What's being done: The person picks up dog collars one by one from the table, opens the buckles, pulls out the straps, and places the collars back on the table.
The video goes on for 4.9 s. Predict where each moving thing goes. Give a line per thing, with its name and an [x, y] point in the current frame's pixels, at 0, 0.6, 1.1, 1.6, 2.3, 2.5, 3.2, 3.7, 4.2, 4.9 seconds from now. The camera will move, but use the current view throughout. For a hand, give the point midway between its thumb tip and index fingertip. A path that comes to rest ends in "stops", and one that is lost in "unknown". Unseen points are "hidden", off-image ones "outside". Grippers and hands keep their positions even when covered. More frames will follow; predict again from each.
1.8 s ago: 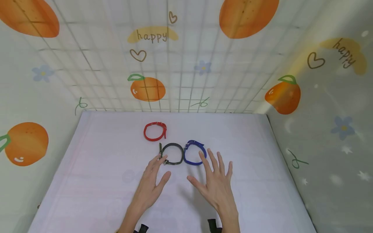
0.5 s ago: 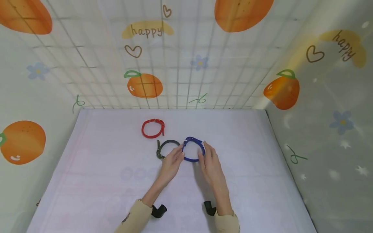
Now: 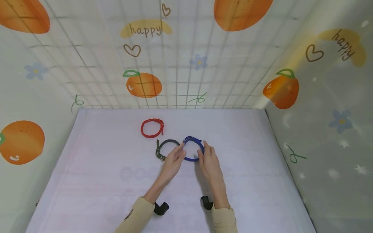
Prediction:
blue dog collar: [193, 149] [193, 149] [194, 149] [195, 149] [195, 147] [194, 148] [190, 151] [186, 156] [180, 153] [174, 151]
left hand: [197, 146] [199, 148] [199, 148] [201, 146] [200, 144] [198, 143] [192, 146] [188, 147] [185, 146] [182, 145]
right hand: [213, 144] [213, 146] [215, 147] [216, 147] [216, 145] [215, 145] [211, 149] [205, 153] [201, 150] [185, 147]

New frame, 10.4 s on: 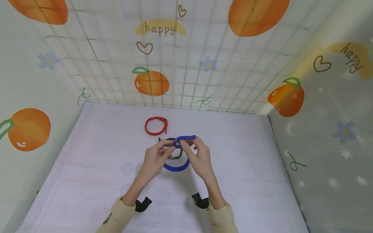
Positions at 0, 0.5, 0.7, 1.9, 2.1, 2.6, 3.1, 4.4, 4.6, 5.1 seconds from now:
right hand: [194, 142] [188, 143] [190, 144] [196, 145] [194, 144] [190, 142] [186, 144] [190, 145] [189, 144] [188, 149]

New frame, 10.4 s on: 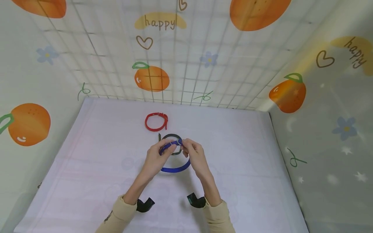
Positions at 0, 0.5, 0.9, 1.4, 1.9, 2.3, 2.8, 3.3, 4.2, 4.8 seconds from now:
blue dog collar: [175, 157] [176, 157] [176, 157] [175, 158] [177, 171] [178, 165] [179, 149] [178, 156] [176, 160] [176, 160]
left hand: [188, 144] [187, 147] [189, 145] [188, 146] [178, 145] [153, 140] [143, 144] [144, 151] [143, 153] [141, 153]
right hand: [195, 144] [195, 144] [195, 144] [195, 144] [205, 138] [221, 136] [235, 138] [230, 147] [227, 158] [230, 157]

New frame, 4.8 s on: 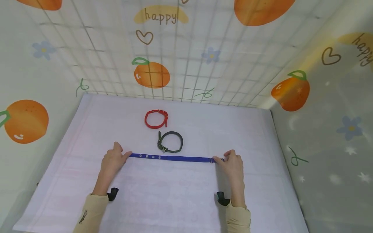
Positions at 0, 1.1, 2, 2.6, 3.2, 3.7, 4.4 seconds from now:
left hand: [141, 151] [170, 134] [175, 134] [177, 134] [179, 137] [177, 137] [182, 139]
right hand: [231, 155] [199, 133] [194, 135] [195, 134] [198, 136] [197, 140] [193, 136]

